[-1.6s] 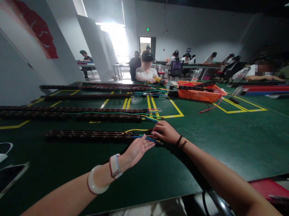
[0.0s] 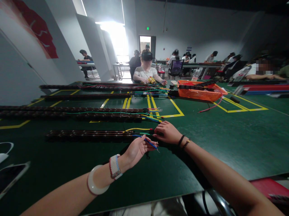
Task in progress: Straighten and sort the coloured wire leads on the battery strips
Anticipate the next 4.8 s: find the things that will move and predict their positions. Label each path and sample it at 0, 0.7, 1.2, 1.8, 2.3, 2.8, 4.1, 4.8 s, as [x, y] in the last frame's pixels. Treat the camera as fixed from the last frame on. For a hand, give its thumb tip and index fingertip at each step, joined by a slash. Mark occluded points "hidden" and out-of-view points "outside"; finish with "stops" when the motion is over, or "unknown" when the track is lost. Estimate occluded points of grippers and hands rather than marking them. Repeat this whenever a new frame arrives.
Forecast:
blue wire lead: [147, 140] [147, 138] [146, 139] [146, 139] [146, 139] [146, 139] [139, 136] [139, 136]
left hand: [146, 136]/[151, 140] [147, 135]/[153, 137] [156, 142]/[161, 155] [156, 142]/[161, 158] [157, 142]/[161, 158] [157, 143]/[162, 158] [147, 134]/[152, 135] [146, 133]/[150, 136]
right hand: [154, 136]/[156, 134] [153, 143]/[150, 140] [153, 142]/[152, 141] [159, 123]/[158, 128] [157, 125]/[157, 125] [150, 141]/[147, 129] [148, 137]/[146, 135] [150, 142]/[151, 137]

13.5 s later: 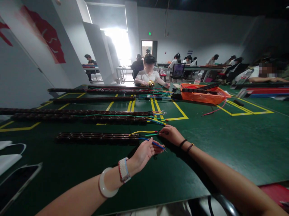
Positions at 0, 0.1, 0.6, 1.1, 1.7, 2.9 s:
left hand: [153, 139]/[158, 143] [153, 139]/[158, 143] [154, 139]/[159, 143] [155, 138]/[158, 141] [163, 146]/[164, 151] [166, 150]/[164, 167]
right hand: [159, 135]/[160, 134] [159, 134]/[160, 134] [160, 138]/[163, 137] [162, 147]/[158, 144] [160, 146]/[159, 147] [155, 139]/[154, 128]

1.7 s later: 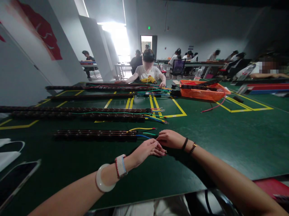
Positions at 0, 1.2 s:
left hand: [160, 142]/[161, 148] [162, 146]/[161, 163]
right hand: [158, 143]/[157, 143] [153, 136]/[152, 125]

